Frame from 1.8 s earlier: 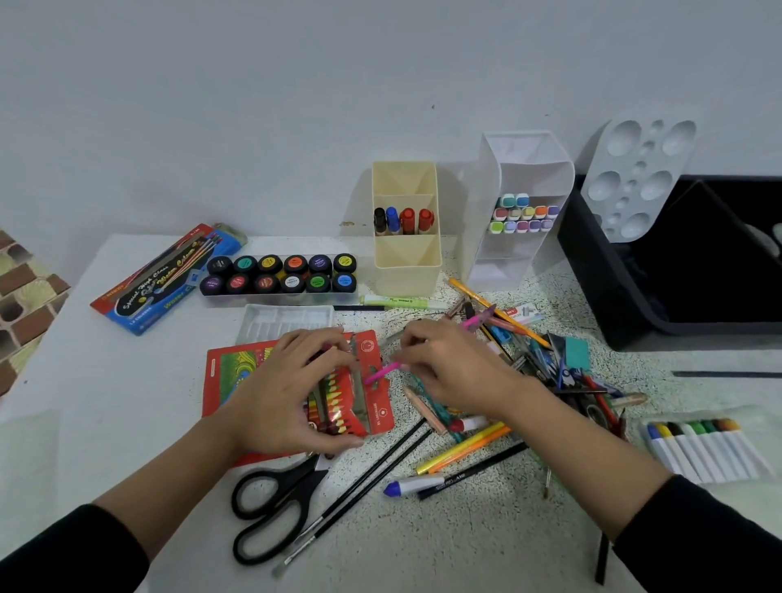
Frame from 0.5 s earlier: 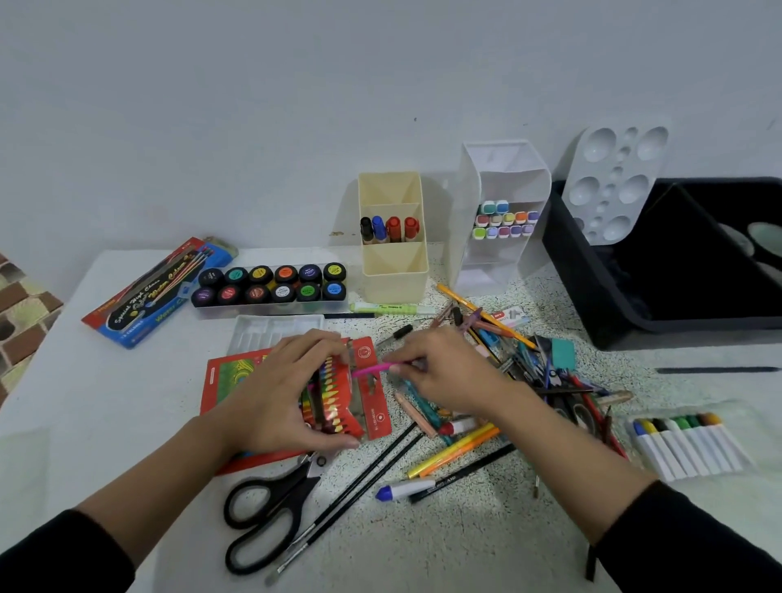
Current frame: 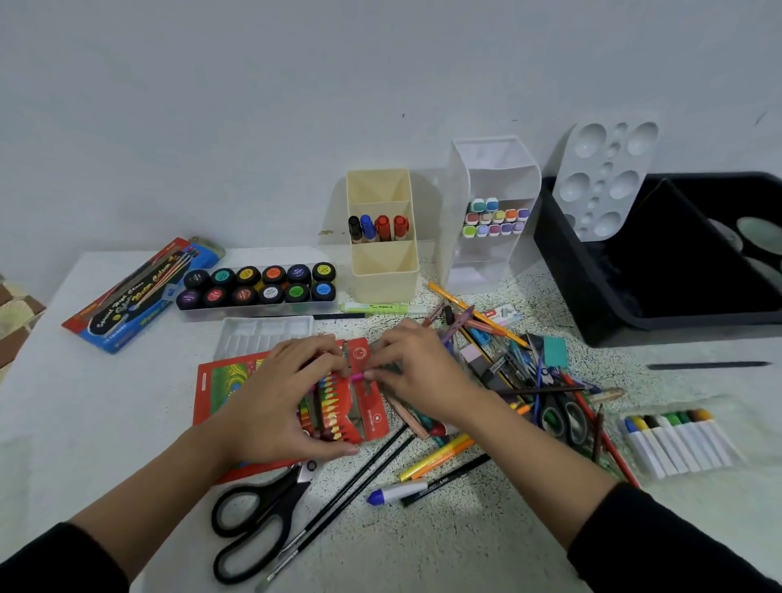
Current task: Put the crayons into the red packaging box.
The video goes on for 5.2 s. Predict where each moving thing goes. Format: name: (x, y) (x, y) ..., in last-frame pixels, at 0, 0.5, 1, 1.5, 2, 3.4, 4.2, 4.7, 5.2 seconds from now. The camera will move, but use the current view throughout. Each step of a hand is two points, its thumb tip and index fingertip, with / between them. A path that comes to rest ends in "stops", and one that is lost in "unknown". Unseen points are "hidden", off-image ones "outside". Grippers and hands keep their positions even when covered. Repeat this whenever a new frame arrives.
yellow colored pencil: (455, 447) (455, 447) (455, 447) (422, 462) (436, 368) (409, 379) (372, 389) (349, 396) hidden
left hand: (357, 452)/(350, 372) (352, 450)/(346, 378) (356, 453)/(350, 384) (366, 457)/(366, 382) (363, 459)/(368, 382) (366, 451)/(363, 360) (371, 452)/(364, 371) (370, 460)/(364, 380) (372, 459)/(367, 380)
right hand: (361, 373)/(361, 368) (352, 370)/(358, 368) (398, 339)/(400, 343) (409, 466)/(399, 448) (395, 350)/(395, 350) (401, 376)/(393, 376) (365, 382)/(370, 383) (379, 391)/(379, 389) (372, 393)/(364, 395)

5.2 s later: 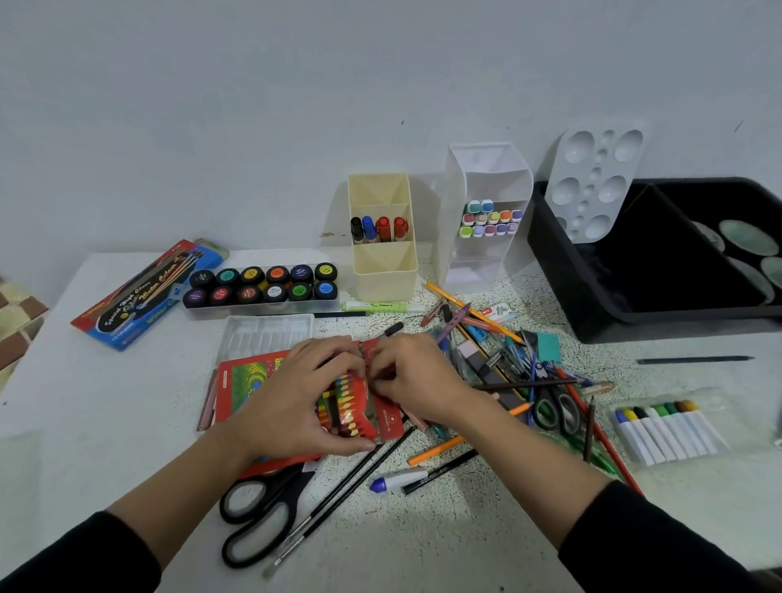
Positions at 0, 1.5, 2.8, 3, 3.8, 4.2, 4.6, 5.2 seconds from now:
orange colored pencil: (462, 440) (446, 355) (391, 410) hidden hidden hidden hidden hidden
black colored pencil: (464, 457) (464, 457) (464, 457) (464, 457) (464, 457) (464, 457) (485, 473) (489, 438)
left hand: (374, 448)/(369, 373) (376, 445)/(371, 363) (386, 456)/(383, 369) (388, 455)/(384, 370) (363, 446)/(348, 353) (360, 443)/(353, 357) (361, 443)/(367, 369) (367, 447)/(373, 375)
right hand: (374, 386)/(366, 389) (405, 362)/(396, 356) (406, 398)/(391, 397) (384, 418)/(375, 426) (383, 420)/(381, 412) (392, 422)/(386, 417) (437, 490)/(443, 475) (428, 425)/(424, 425)

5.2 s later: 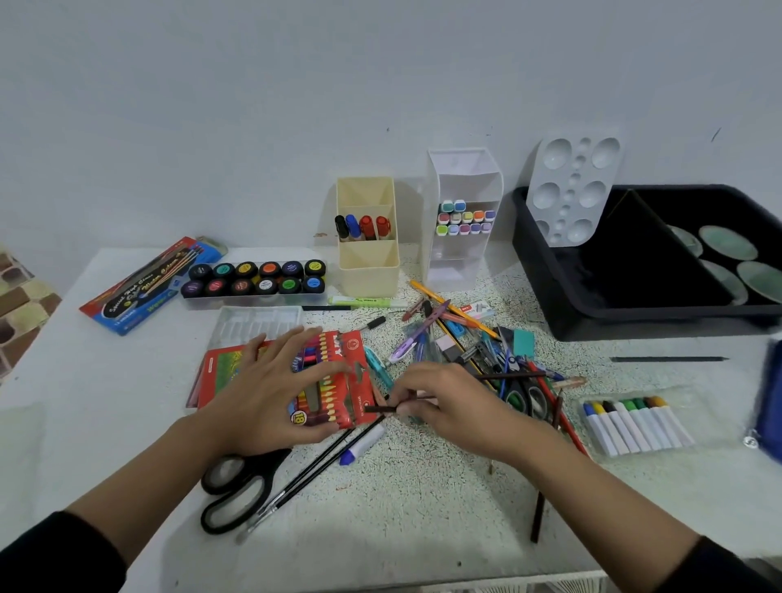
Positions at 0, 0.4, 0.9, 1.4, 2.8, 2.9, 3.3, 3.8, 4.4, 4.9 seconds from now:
black colored pencil: (434, 407) (390, 361) (357, 350) hidden hidden hidden hidden hidden hidden hidden
dark brown colored pencil: (495, 375) (495, 375) (495, 375) (495, 375) (495, 375) (495, 375) (470, 361) (479, 362) (424, 361) (376, 360)
left hand: (339, 426)/(350, 361) (344, 428)/(343, 353) (339, 439)/(342, 344) (334, 431)/(327, 341) (330, 429)/(332, 351) (330, 430)/(333, 350) (351, 418)/(368, 347) (354, 419)/(354, 351) (353, 421)/(351, 349) (352, 420)/(352, 344)
right hand: (398, 409)/(394, 408) (382, 369)/(371, 370) (353, 380)/(352, 361) (350, 373)/(346, 373) (344, 371)/(339, 368) (345, 374)/(340, 372) (441, 358)/(441, 365) (443, 361)/(439, 361) (360, 374)/(351, 373) (376, 366)/(370, 363)

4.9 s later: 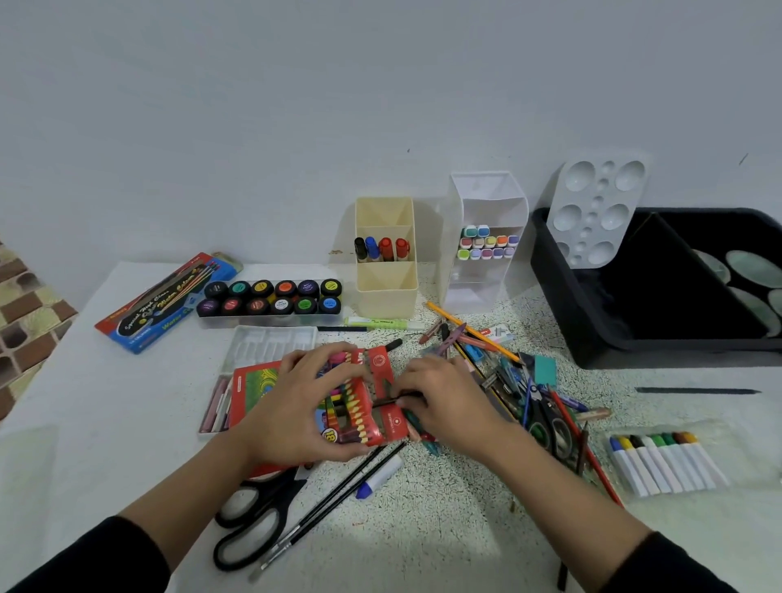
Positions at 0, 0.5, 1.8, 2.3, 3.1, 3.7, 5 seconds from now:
red colored pencil box: (318, 410) (317, 411) (321, 410) (373, 400) (408, 408) (388, 412) (393, 418)
brown colored pencil: (575, 489) (575, 489) (575, 489) (575, 489) (599, 518) (523, 392) hidden
left hand: (370, 452)/(371, 371) (369, 452)/(370, 374) (375, 451)/(378, 379) (422, 438)/(424, 365) (460, 450)/(468, 384) (435, 457)/(439, 376) (446, 464)/(450, 389)
right hand: (394, 394)/(388, 390) (398, 396)/(400, 384) (391, 403)/(383, 396) (462, 371)/(462, 374) (565, 432)/(581, 429) (532, 351)/(529, 352) (461, 410)/(460, 407)

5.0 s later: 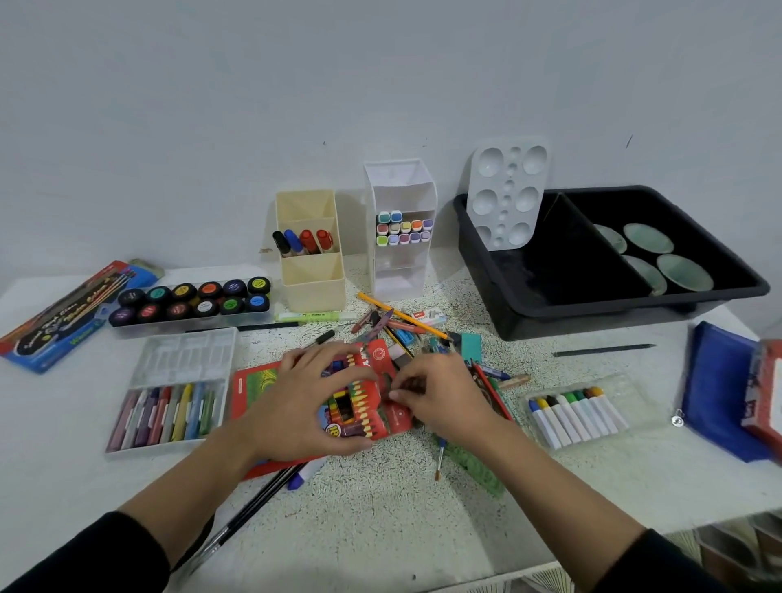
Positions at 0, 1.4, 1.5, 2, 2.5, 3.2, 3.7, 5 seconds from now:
red colored pencil: (499, 401) (500, 406) (490, 400) (424, 357) (423, 360) (389, 395) hidden hidden
right hand: (390, 391)/(388, 388) (475, 362)/(483, 370) (470, 354)/(474, 360) (442, 307)/(438, 317) (458, 323)/(459, 326) (407, 394)/(412, 388) (412, 391)/(387, 388) (388, 385)/(386, 382)

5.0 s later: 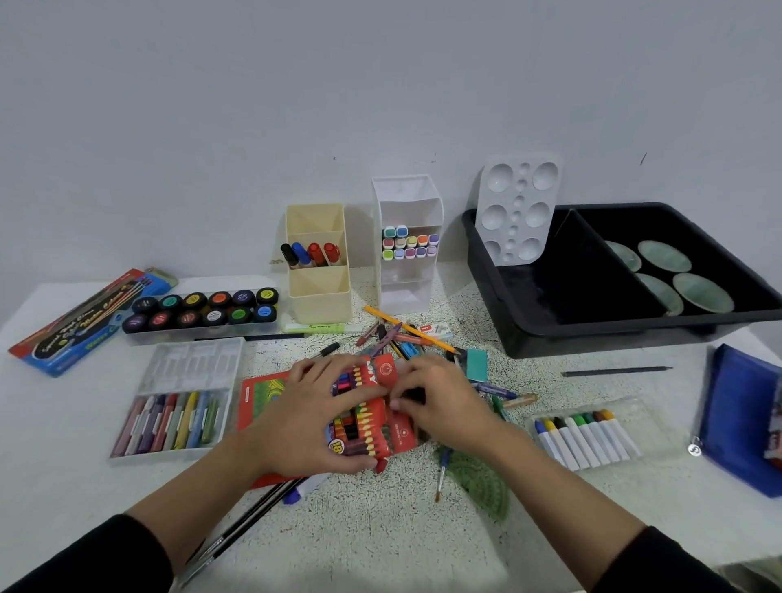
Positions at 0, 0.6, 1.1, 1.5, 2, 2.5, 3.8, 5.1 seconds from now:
red colored pencil box: (326, 419) (325, 418) (326, 418) (327, 420) (327, 420) (329, 420) (311, 412) (141, 419)
yellow-orange colored pencil: (411, 329) (416, 327) (424, 371) (425, 391) (384, 405) (350, 412) hidden hidden
left hand: (379, 459)/(388, 380) (376, 461)/(380, 388) (376, 461)/(376, 386) (377, 462)/(379, 388) (377, 462)/(375, 392) (378, 462)/(373, 398) (365, 443)/(376, 369) (199, 451)/(206, 366)
right hand: (390, 401)/(388, 397) (452, 341)/(442, 335) (478, 376)/(463, 375) (449, 386)/(433, 387) (399, 400)/(399, 390) (395, 399)/(392, 397) (432, 368)/(428, 368) (308, 350)/(297, 344)

